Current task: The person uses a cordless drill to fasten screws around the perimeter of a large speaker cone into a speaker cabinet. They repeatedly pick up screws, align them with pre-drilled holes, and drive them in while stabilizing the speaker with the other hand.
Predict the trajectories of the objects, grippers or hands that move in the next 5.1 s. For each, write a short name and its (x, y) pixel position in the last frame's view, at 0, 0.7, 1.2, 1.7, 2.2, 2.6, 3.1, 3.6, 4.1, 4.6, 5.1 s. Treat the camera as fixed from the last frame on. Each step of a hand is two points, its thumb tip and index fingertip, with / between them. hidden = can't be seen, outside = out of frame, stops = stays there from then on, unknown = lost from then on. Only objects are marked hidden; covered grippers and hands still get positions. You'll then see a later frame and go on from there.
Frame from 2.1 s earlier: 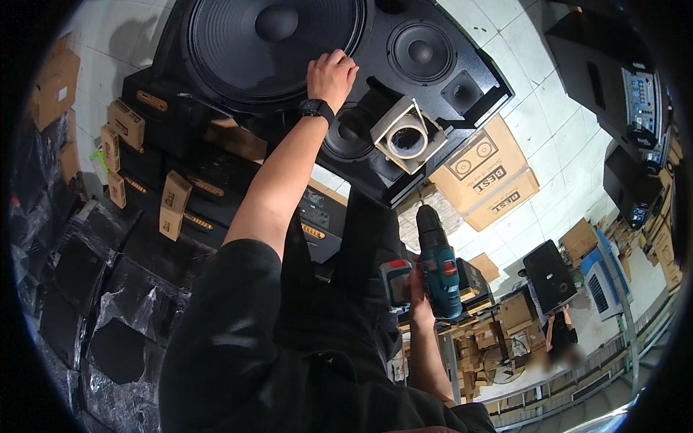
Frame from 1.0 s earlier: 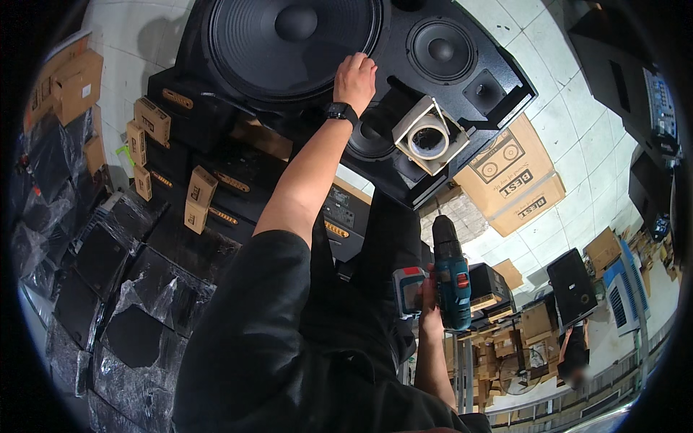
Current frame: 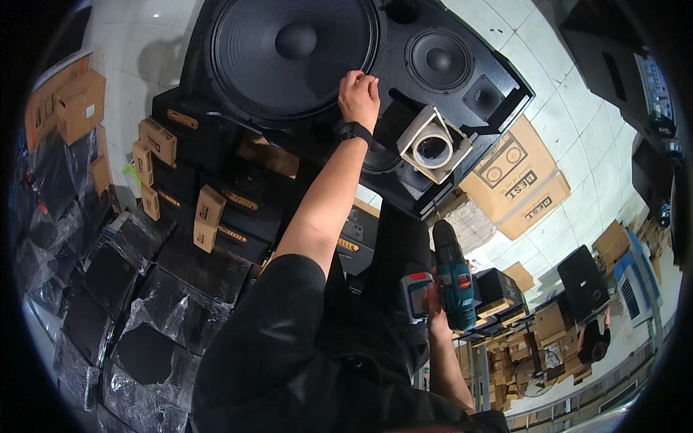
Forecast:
teal cordless drill: (453, 278) (454, 288) (454, 286) (443, 285) (447, 269) (429, 310) (354, 417) (376, 426) (294, 425) (318, 214) (356, 131)
small black screw: hidden hidden hidden (419, 152) (395, 188) (335, 271) outside outside (205, 345) (327, 130) (364, 84)
left hand: (375, 80)/(371, 78) (425, 143)/(422, 144) (419, 142)/(416, 140) (418, 153)/(416, 147) (340, 278)/(343, 251) unknown
right hand: (432, 287)/(457, 266) (434, 293)/(462, 275) (433, 292)/(459, 275) (421, 288)/(454, 271) (420, 279)/(452, 256) (400, 307)/(416, 298) (301, 406)/(369, 404) (326, 423)/(380, 419) (293, 417)/outside (294, 227)/(350, 199) (338, 144)/(380, 120)

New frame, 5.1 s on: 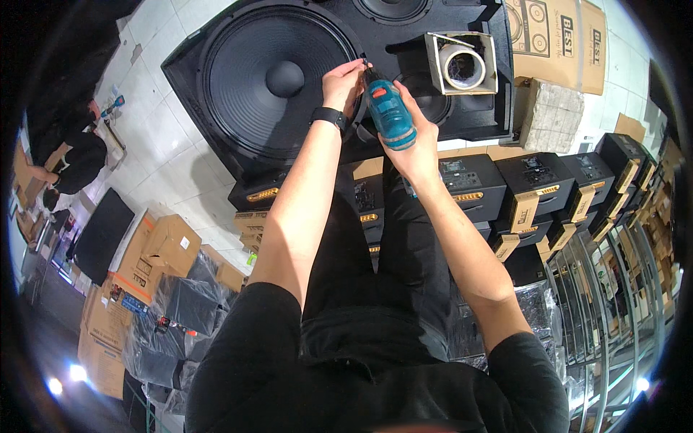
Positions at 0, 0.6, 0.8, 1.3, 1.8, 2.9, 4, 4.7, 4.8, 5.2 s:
teal cordless drill: (388, 107) (386, 105) (385, 111) (385, 123) (385, 116) (382, 103) (384, 90) (397, 89) (397, 89) (389, 92)
left hand: (364, 63)/(365, 60) (364, 65)/(360, 59) (365, 69)/(361, 60) (360, 78)/(360, 66) (365, 70)/(362, 65) (367, 72)/(361, 56) (364, 63)/(362, 53) (386, 57)/(358, 27) stops
right hand: (383, 129)/(397, 83) (375, 128)/(394, 79) (373, 133)/(394, 82) (375, 143)/(395, 90) (371, 137)/(392, 85) (373, 124)/(389, 73) (378, 112)/(387, 62) (392, 111)/(392, 65) (392, 110)/(392, 64) (382, 109)/(385, 61)

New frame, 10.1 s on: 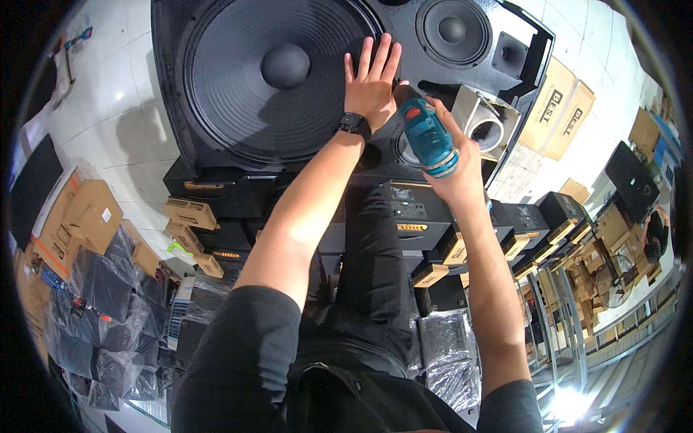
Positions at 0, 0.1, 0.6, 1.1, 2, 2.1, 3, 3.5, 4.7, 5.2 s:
teal cordless drill: (424, 131) (422, 130) (436, 126) (434, 125) (435, 125) (434, 124) (435, 127) (433, 126) (424, 125) (437, 121)
left hand: (404, 83)/(399, 45) (387, 85)/(385, 47) (469, 140)/(458, 140) (465, 140)/(454, 140) (469, 155)/(481, 120) (469, 155)/(480, 119) (468, 153)/(477, 125) (465, 153)/(474, 121) (460, 149)/(451, 131) (472, 145)/(476, 118)
right hand: (419, 143)/(431, 97) (417, 144)/(427, 99) (430, 140)/(433, 105) (426, 145)/(435, 106) (423, 152)/(435, 127) (424, 151)/(435, 126) (428, 152)/(438, 135) (428, 151)/(439, 133) (427, 145)/(426, 91) (432, 150)/(441, 131)

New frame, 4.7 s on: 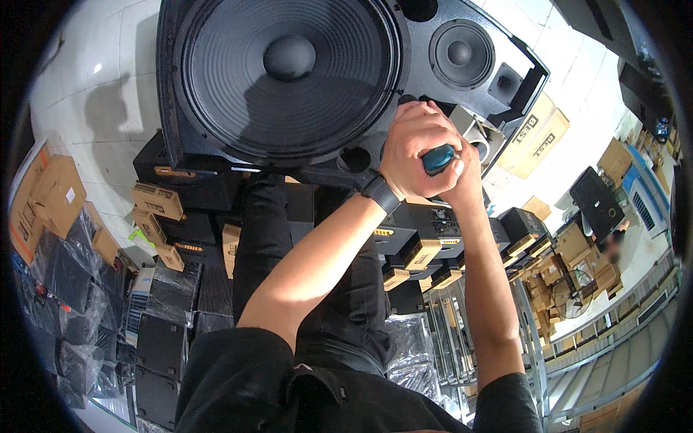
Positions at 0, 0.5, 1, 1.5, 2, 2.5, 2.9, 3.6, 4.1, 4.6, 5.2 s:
teal cordless drill: (428, 139) (437, 136) (427, 136) (438, 133) (435, 135) (427, 138) (428, 136) (428, 134) (428, 135) (416, 152) (427, 249)
left hand: (461, 166)/(454, 149) (471, 164)/(477, 140) (465, 160)/(460, 143) (470, 159)/(460, 146) (467, 163)/(457, 147) (460, 165)/(450, 148) (461, 160)/(452, 144) (465, 156)/(452, 140) (465, 156)/(453, 140) (422, 152)/(422, 128) (386, 86)/(365, 76)
right hand: (424, 157)/(432, 107) (425, 161)/(435, 145) (426, 159)/(430, 133) (428, 157)/(434, 121) (427, 159)/(433, 102) (424, 155)/(428, 100) (428, 153)/(428, 100) (429, 155)/(427, 100) (426, 151)/(428, 99) (417, 161)/(419, 104) (418, 280)/(446, 235)

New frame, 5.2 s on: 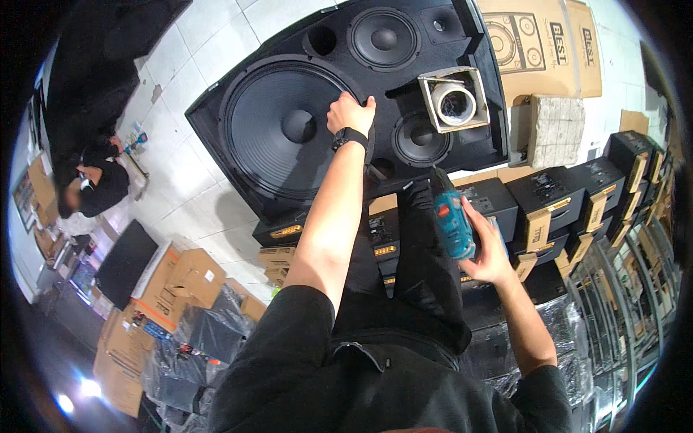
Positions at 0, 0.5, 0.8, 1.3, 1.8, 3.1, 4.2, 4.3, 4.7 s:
teal cordless drill: (452, 219) (466, 233) (472, 229) (478, 231) (487, 234) (597, 271) (614, 189) (609, 165) (523, 275)
small black screw: hidden hidden hidden hidden hidden hidden hidden (465, 196) (343, 322)
left hand: (370, 102)/(352, 105) (358, 98)/(331, 101) (350, 101)/(337, 110) (360, 112)/(330, 103) (360, 115)/(331, 106) (443, 107)/(439, 105) (463, 159)/(456, 157) (469, 196)/(458, 195) (352, 328)/(352, 314)
right hand: (458, 253)/(463, 198) (462, 266)/(480, 221) (466, 261)/(486, 217) (474, 260)/(490, 219) (481, 261)/(499, 222) (585, 285)/(589, 278) (611, 204)/(609, 193) (604, 183)/(603, 169) (524, 290)/(519, 274)

